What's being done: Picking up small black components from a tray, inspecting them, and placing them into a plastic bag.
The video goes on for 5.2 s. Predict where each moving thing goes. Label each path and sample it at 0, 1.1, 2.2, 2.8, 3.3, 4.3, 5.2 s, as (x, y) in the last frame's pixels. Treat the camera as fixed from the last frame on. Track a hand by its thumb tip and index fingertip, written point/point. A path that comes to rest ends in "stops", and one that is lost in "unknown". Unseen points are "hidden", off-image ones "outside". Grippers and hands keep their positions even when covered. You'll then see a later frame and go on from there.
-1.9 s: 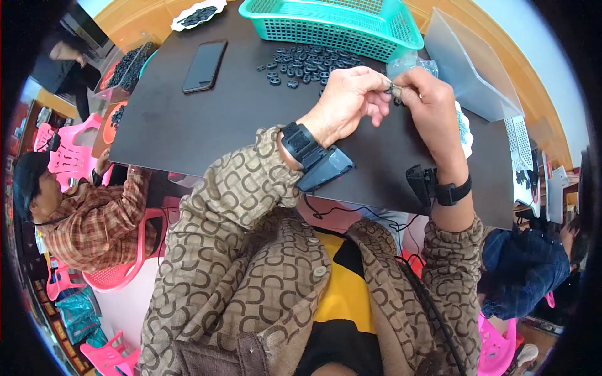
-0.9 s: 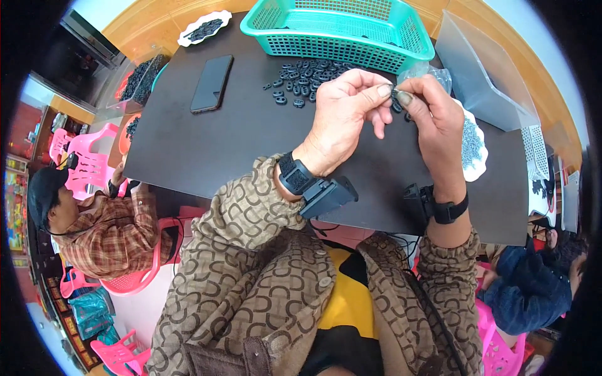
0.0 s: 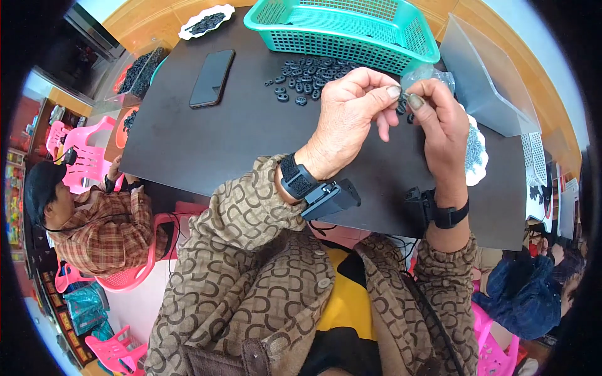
small black cord-lock plunger: (402, 93) (403, 98) (387, 94) (391, 93) (383, 100) hidden (334, 98)
black oval cord-lock housing: hidden hidden hidden hidden hidden (373, 132) (360, 116)
tiny metal spring: (405, 94) (406, 99) (393, 97) (398, 96) (386, 101) hidden hidden
left hand: (388, 97)/(393, 97) (388, 103)/(394, 105) (380, 104)/(382, 101) (384, 101)/(386, 101) (378, 110)/(381, 110) (321, 84)/(326, 86) (325, 107)/(330, 114)
right hand: (410, 105)/(407, 104) (410, 107)/(409, 108) (397, 108)/(396, 108) (404, 104)/(403, 103) (392, 112)/(391, 112) (404, 110)/(402, 105) (374, 137)/(378, 133)

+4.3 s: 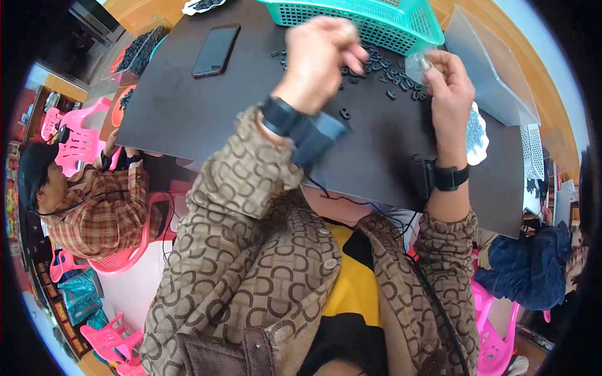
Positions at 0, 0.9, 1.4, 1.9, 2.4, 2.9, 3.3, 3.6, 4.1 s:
small black cord-lock plunger: hidden (352, 60) (369, 28) (386, 26) (374, 23) (374, 20) (396, 23) (403, 26) (415, 50)
black oval cord-lock housing: (390, 94) (382, 73) (374, 56) (389, 60) (381, 57) (380, 53) (395, 58) (400, 63) (427, 51)
tiny metal spring: hidden hidden hidden hidden hidden hidden (398, 18) (404, 20) (421, 49)
left hand: (345, 40)/(349, 43) (343, 67)/(346, 75) (359, 36)/(372, 41) (372, 34)/(389, 45) (360, 29)/(380, 38) (358, 26)/(380, 35) (378, 27)/(394, 41) (387, 29)/(398, 41) (400, 49)/(405, 55)
right hand: (421, 74)/(419, 70) (387, 104)/(391, 100) (404, 75)/(400, 63) (398, 72)/(398, 65) (385, 74)/(384, 59) (384, 73)/(380, 60) (395, 74)/(393, 66) (397, 80)/(399, 78) (432, 63)/(420, 66)

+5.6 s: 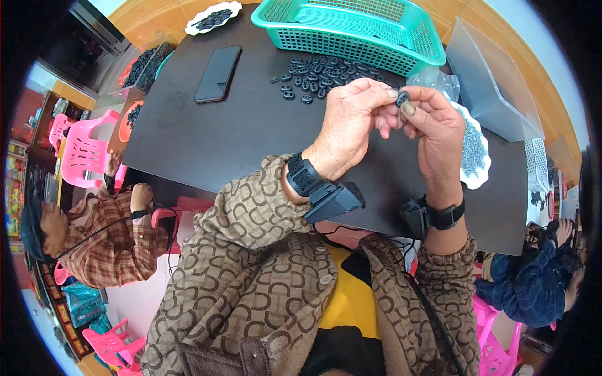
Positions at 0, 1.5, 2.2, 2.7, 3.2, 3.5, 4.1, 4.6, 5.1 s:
small black cord-lock plunger: (396, 96) (411, 103) (421, 107) hidden hidden hidden hidden hidden hidden
black oval cord-lock housing: (403, 99) (419, 104) (428, 110) (421, 112) (421, 95) (420, 95) (418, 119) hidden hidden
left hand: (386, 98)/(389, 106) (395, 104)/(404, 111) (407, 105)/(427, 124) (406, 108)/(420, 123) (403, 95)/(407, 110) (403, 97)/(405, 108) (400, 116)/(403, 132) (348, 153)/(342, 151) (359, 170)/(357, 161)
right hand: (403, 112)/(401, 101) (410, 126)/(419, 101) (418, 136)/(430, 111) (408, 135)/(421, 114) (414, 117)/(420, 92) (412, 117)/(415, 92) (413, 135)/(413, 121) (530, 134)/(533, 117) (482, 163)/(482, 146)

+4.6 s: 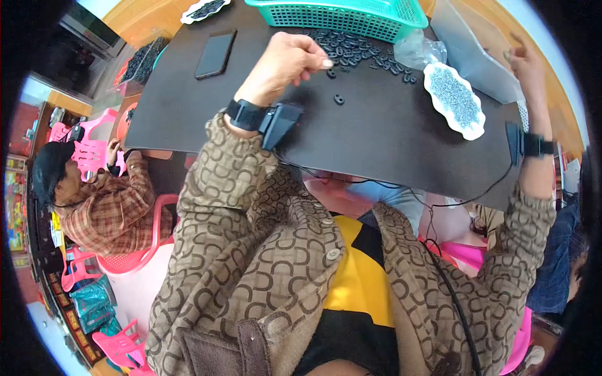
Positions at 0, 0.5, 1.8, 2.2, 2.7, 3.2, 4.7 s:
left hand: (333, 71)/(327, 72) (349, 100)/(346, 92) (400, 81)/(393, 75) (405, 92)/(402, 90) (404, 105)/(404, 100) (427, 191)/(412, 158) (383, 30)/(388, 29)
right hand: (510, 60)/(510, 46) (465, 74)/(462, 61) (495, 106)/(490, 101) (491, 120)/(486, 116) (495, 135)/(490, 128) (503, 163)/(500, 156) (409, 28)/(403, 18)

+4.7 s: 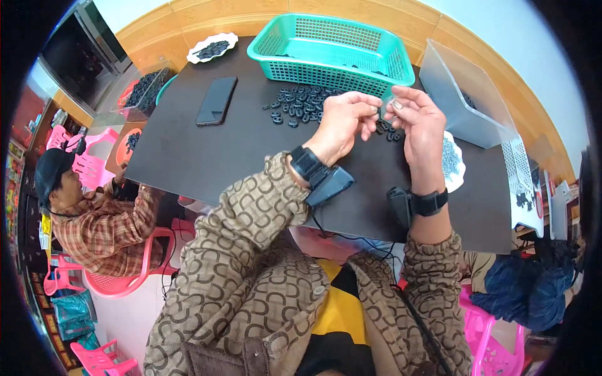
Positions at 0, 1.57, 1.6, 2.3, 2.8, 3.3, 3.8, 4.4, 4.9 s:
right hand: (396, 114)/(392, 103) (387, 114)/(386, 110) (386, 115)/(386, 110) (390, 114)/(390, 109) (387, 116)/(385, 111) (394, 117)/(391, 114) (394, 117)/(391, 114) (393, 119)/(392, 118) (388, 115)/(386, 113)

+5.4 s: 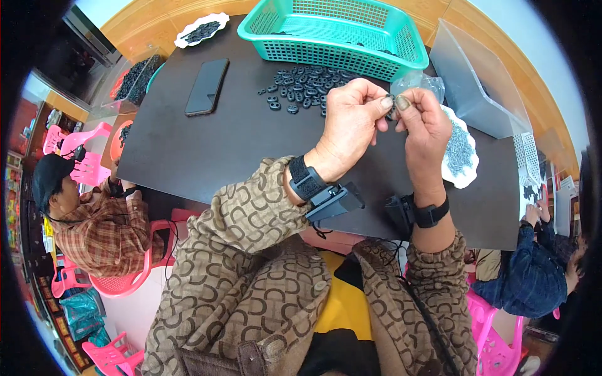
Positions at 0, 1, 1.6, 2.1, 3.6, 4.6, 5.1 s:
small black cord-lock plunger: (390, 98) hidden (356, 81) (358, 77) (361, 79) (353, 75) (365, 82)
tiny metal spring: (394, 99) hidden hidden (362, 72) (363, 74) (356, 70) (368, 77)
left hand: (385, 108)/(386, 111) (310, 76)/(315, 83) (343, 89)/(357, 93) (347, 83)/(364, 86) (348, 84)/(370, 86) (339, 80)/(362, 83) (348, 87)/(371, 89)
right hand: (396, 108)/(394, 111) (336, 134)/(337, 131) (347, 122)/(341, 115) (354, 118)/(348, 107) (350, 126)/(345, 113) (342, 118)/(342, 110) (353, 121)/(349, 110)

